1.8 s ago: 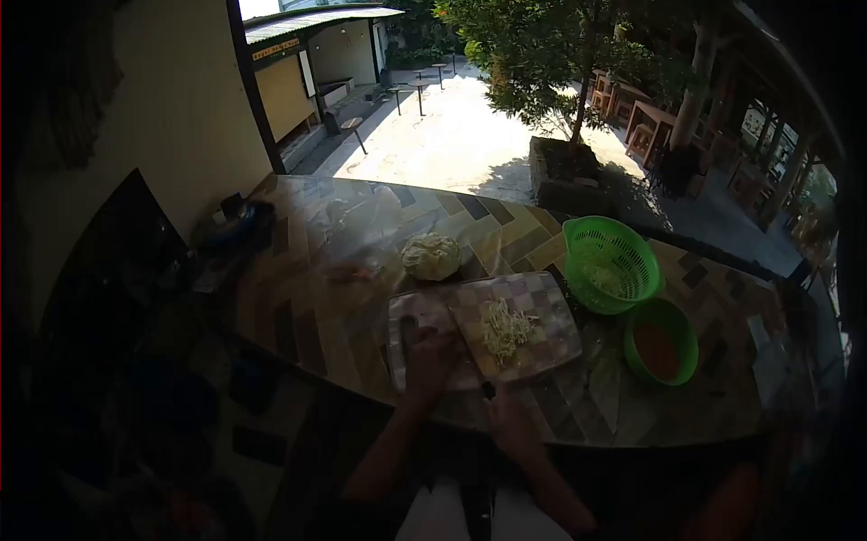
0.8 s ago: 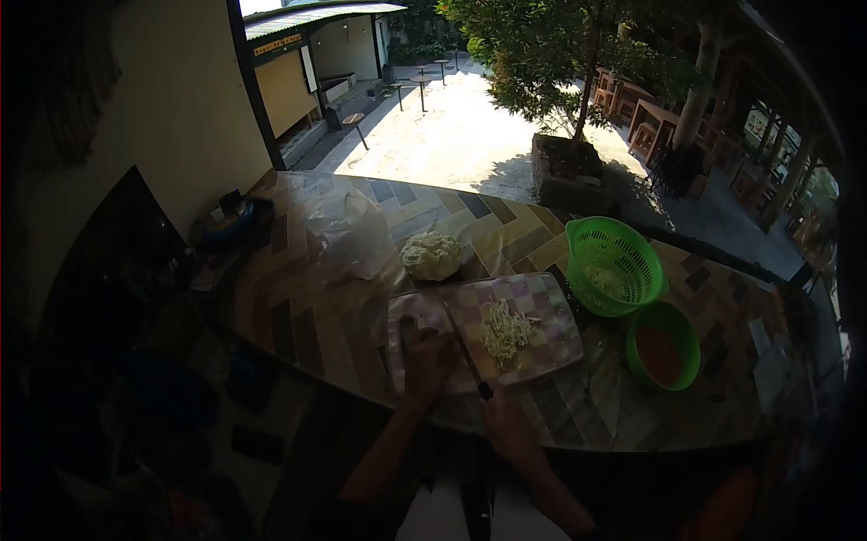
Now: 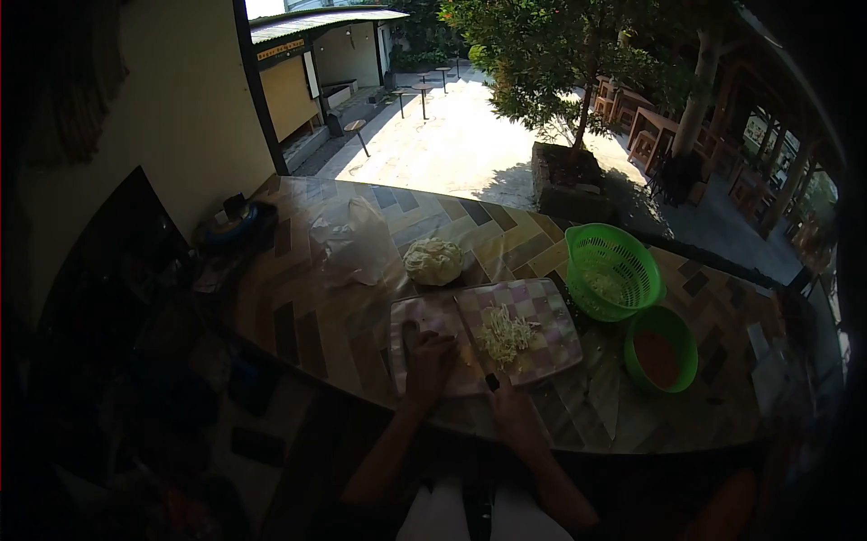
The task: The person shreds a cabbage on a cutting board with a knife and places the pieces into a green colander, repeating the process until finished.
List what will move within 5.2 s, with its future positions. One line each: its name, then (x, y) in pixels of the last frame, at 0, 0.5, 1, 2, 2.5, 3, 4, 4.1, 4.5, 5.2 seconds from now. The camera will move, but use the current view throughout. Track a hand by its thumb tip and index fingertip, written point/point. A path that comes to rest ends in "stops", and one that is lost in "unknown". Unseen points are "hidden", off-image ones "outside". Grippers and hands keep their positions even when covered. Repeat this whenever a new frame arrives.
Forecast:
kitchen knife: (475, 349) (469, 361) (467, 343) (469, 347) (500, 335) (513, 350) (533, 369) (535, 371) (547, 366) (560, 350)
left hand: (457, 354)/(456, 341) (456, 355)/(452, 340) (455, 357)/(453, 344) (455, 354)/(452, 345) (461, 347)/(461, 342) (483, 329)/(461, 292) (509, 332)/(484, 288) (506, 328)/(487, 296) (499, 312)/(490, 310) (488, 343)/(501, 321)
right hand: (490, 394)/(499, 385) (482, 407)/(490, 393) (477, 383)/(488, 379) (483, 392)/(493, 383) (506, 383)/(518, 371) (528, 393)/(541, 380) (553, 412)/(565, 396) (558, 414)/(569, 398) (574, 410)/(586, 400) (572, 390)/(567, 402)

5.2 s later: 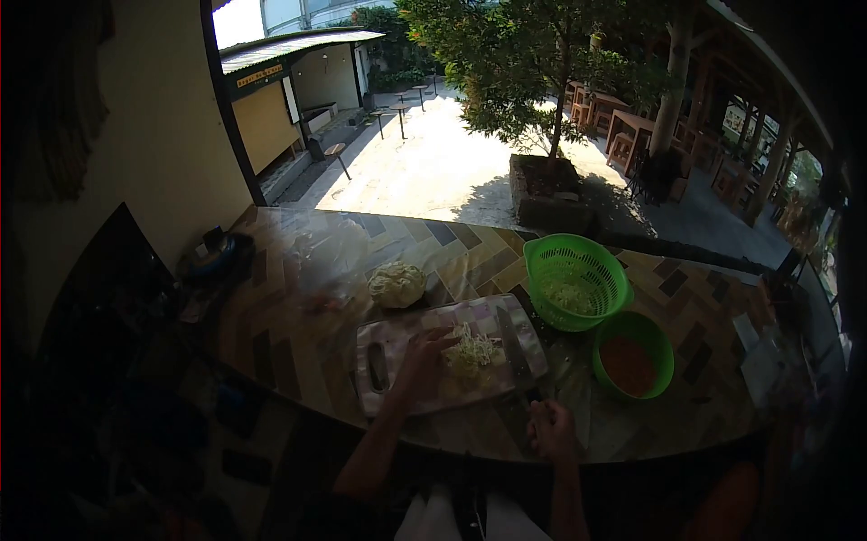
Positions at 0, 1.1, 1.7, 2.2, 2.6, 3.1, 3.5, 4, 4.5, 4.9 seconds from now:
kitchen knife: (519, 364) (519, 365) (516, 364) (519, 365) (518, 367) (510, 369) (501, 369) (498, 368) (494, 368) (473, 378)
small bunch of cabbage leaf pieces: hidden hidden (468, 344) (476, 341) (475, 325) (447, 324) (433, 356) stops
left hand: (448, 361)/(458, 339) (471, 358)/(484, 345) (474, 356)/(477, 337) (474, 342)/(475, 333) (470, 328)/(470, 317) (444, 329)/(449, 318) (418, 353)/(421, 346) (436, 355)/(430, 338) (436, 374)/(438, 353) (421, 369)/(427, 349)
right hand: (533, 404)/(530, 415) (532, 406)/(532, 414) (532, 406)/(529, 416) (536, 409)/(535, 416) (535, 412)/(534, 416) (527, 413)/(527, 423) (520, 412)/(518, 423) (517, 412)/(516, 421) (514, 413)/(513, 422) (495, 426)/(507, 421)

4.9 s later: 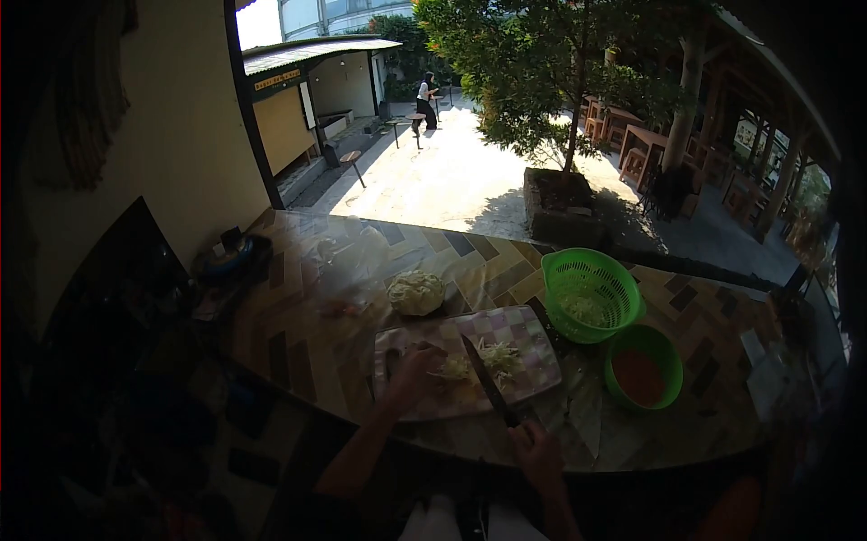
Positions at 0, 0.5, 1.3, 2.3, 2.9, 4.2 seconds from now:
kitchen knife: (490, 385) (485, 383) (482, 381) (471, 365) (467, 363) (462, 367)
left hand: (439, 376)/(445, 356) (442, 374)/(449, 361) (461, 378)/(469, 370) (464, 385)/(466, 377) (459, 385)/(466, 376) (456, 384)/(460, 376)
right hand: (510, 432)/(521, 429) (501, 427)/(514, 429) (496, 427)/(503, 417) (481, 399)/(489, 394) (478, 401)/(487, 397) (467, 405)/(477, 401)

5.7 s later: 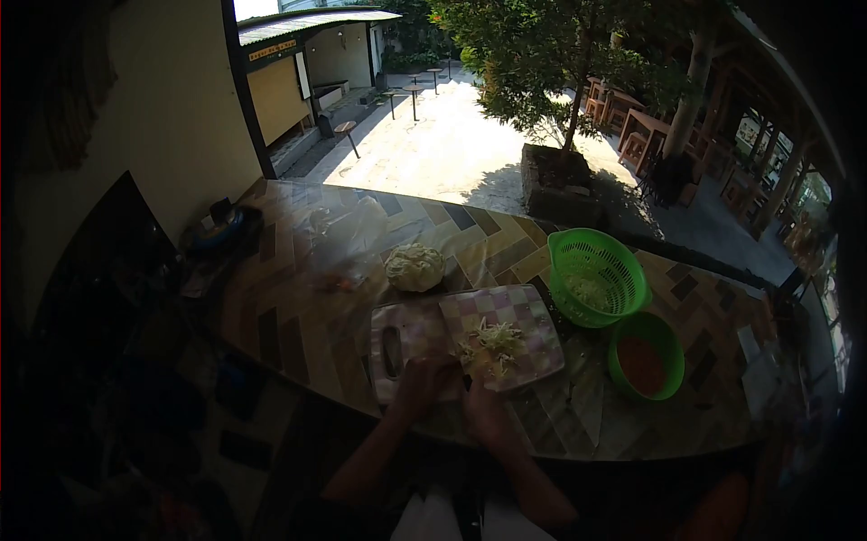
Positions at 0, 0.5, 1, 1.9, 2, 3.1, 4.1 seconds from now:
kitchen knife: (455, 350) (458, 354) (453, 354) (449, 356) (448, 353) (447, 351) (438, 350)
left hand: (450, 368)/(455, 359) (447, 369)/(452, 362) (446, 372)/(452, 362) (439, 372)/(446, 363) (439, 373)/(447, 364) (432, 372)/(439, 365) (428, 369)/(430, 363)
right hand: (466, 391)/(475, 384) (465, 392)/(475, 383) (462, 393)/(472, 390) (457, 396)/(468, 391) (455, 392)/(467, 388) (459, 389)/(468, 388) (448, 388)/(458, 386)

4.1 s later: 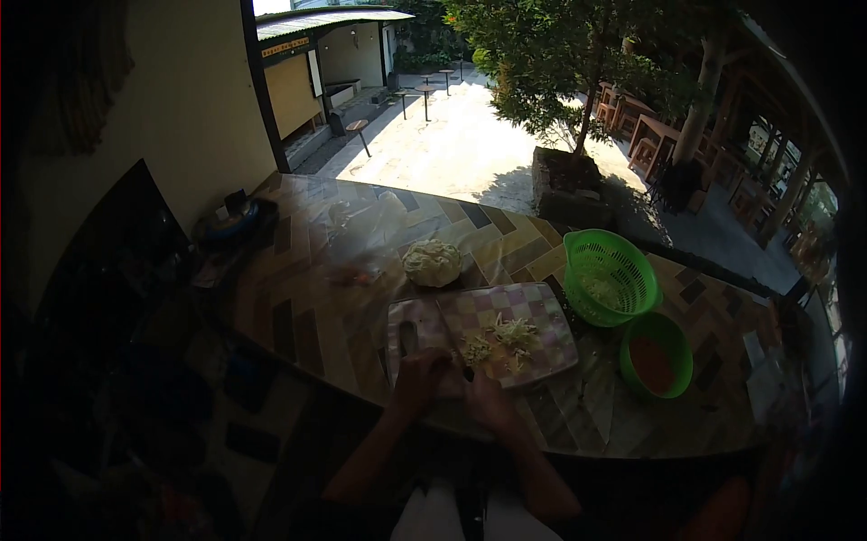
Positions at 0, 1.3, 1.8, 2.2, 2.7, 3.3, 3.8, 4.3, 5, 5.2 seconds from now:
kitchen knife: (455, 344) (474, 350) (481, 347) (478, 348) (486, 349) (482, 349) (481, 346) (480, 341) (483, 347) (481, 338)
left hand: (446, 362)/(448, 357) (457, 364)/(459, 354) (464, 374)/(465, 365) (478, 368)/(478, 363) (473, 368)/(473, 362) stops
right hand: (464, 381)/(474, 380) (490, 385)/(498, 375) (497, 379)/(501, 372) (491, 384)/(496, 378) (494, 386)/(500, 379) (490, 386)/(495, 381) (492, 381)/(497, 376) (490, 377)/(494, 373) (491, 382)/(497, 375) (490, 374)/(496, 368)

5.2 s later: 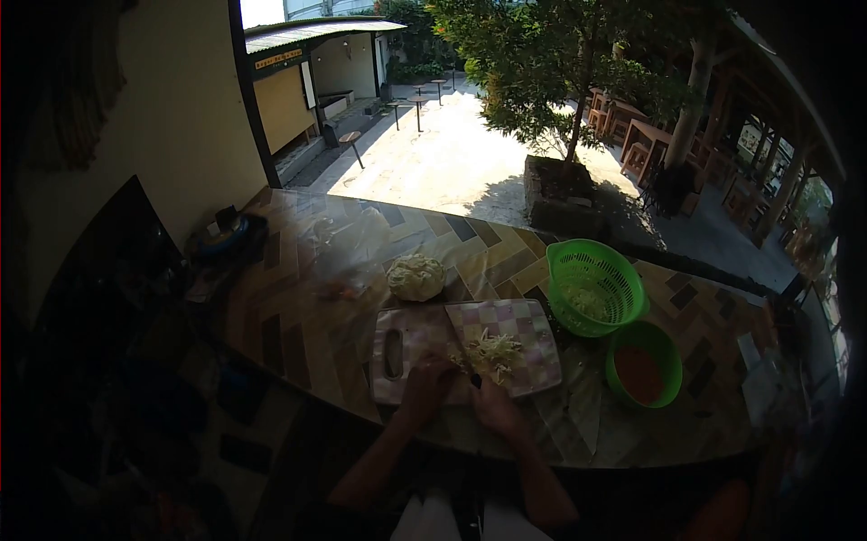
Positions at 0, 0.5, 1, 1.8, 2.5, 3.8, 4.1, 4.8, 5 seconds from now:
kitchen knife: (463, 352) (459, 348) (475, 346) (470, 347) (462, 354) (474, 347) (481, 355) (469, 352) (477, 345)
left hand: (454, 375)/(456, 369) (453, 375)/(456, 368) (460, 358)/(464, 349) (458, 365)/(458, 360) (458, 362)/(453, 358) (471, 362)/(472, 358) (467, 372)/(471, 368) (467, 375)/(469, 370) (464, 367)/(466, 361)
right hand: (472, 387)/(479, 381) (467, 386)/(476, 375) (485, 380)/(491, 373) (482, 382)/(488, 381) (465, 397)/(477, 395) (481, 384)/(492, 380) (490, 389)/(499, 386) (480, 398)/(488, 384) (488, 377)/(494, 375)

